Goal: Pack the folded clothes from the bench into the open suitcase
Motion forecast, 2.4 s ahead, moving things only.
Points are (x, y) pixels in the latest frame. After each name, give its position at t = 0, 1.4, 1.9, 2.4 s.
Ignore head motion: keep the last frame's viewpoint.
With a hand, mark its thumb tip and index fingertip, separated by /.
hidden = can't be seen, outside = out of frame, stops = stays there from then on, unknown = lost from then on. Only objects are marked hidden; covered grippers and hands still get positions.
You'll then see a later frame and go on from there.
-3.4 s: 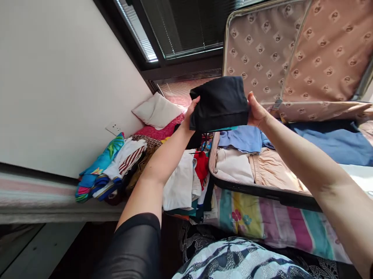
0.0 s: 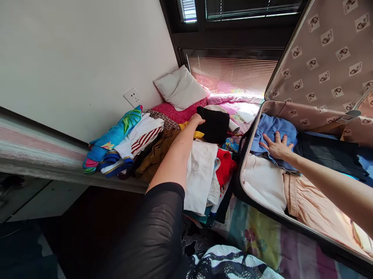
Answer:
soft black garment: hidden (225, 74) (296, 114) (279, 145)
right hand: (259, 142)/(264, 135) (255, 100)/(229, 113) (326, 120)/(306, 117) unknown

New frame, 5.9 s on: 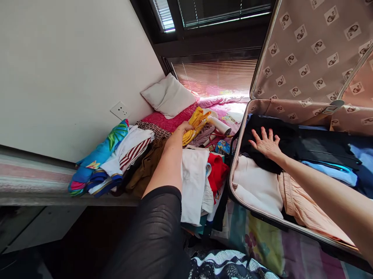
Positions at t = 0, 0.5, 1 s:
yellow printed shirt: hidden (183, 95) outside
right hand: (249, 140)/(252, 130) (248, 138)/(251, 129) outside/(349, 114)

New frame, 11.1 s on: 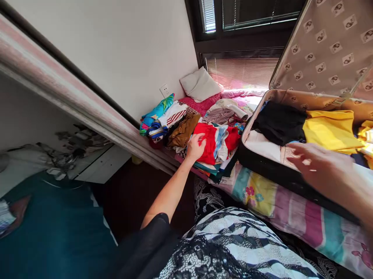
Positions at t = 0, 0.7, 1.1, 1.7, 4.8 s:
red folded garment: (206, 142) (202, 136) (227, 115) (206, 136) (257, 127)
white and light blue garment: (221, 142) (221, 142) (221, 142) (221, 142) (207, 141)
left hand: (212, 142)/(212, 134) (200, 143)/(199, 142) (192, 153)/(191, 154) (199, 151)/(195, 153) (198, 140)/(198, 138)
right hand: (273, 158)/(267, 151) (199, 150)/(198, 140) (225, 104)/(228, 103) (200, 156)/(200, 144) (250, 129)/(255, 128)

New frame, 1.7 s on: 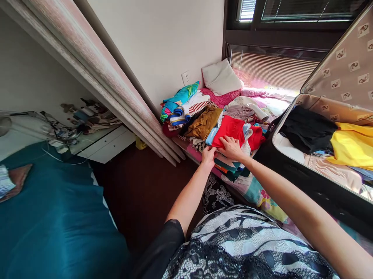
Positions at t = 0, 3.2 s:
red folded garment: (230, 132) (294, 130)
white and light blue garment: (246, 138) (228, 137)
left hand: (219, 146)/(214, 147) (220, 135)/(219, 132)
right hand: (219, 151)/(219, 139) (277, 131)/(283, 131)

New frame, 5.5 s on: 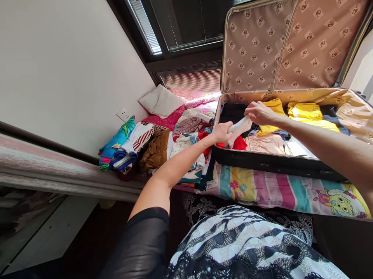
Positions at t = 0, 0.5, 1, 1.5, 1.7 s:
white and light blue garment: (239, 129) (237, 137) (227, 139) stops
left hand: (231, 135)/(233, 133) (228, 145)/(226, 142) (190, 162)/(192, 161) (192, 165)/(193, 160) (197, 161)/(194, 153)

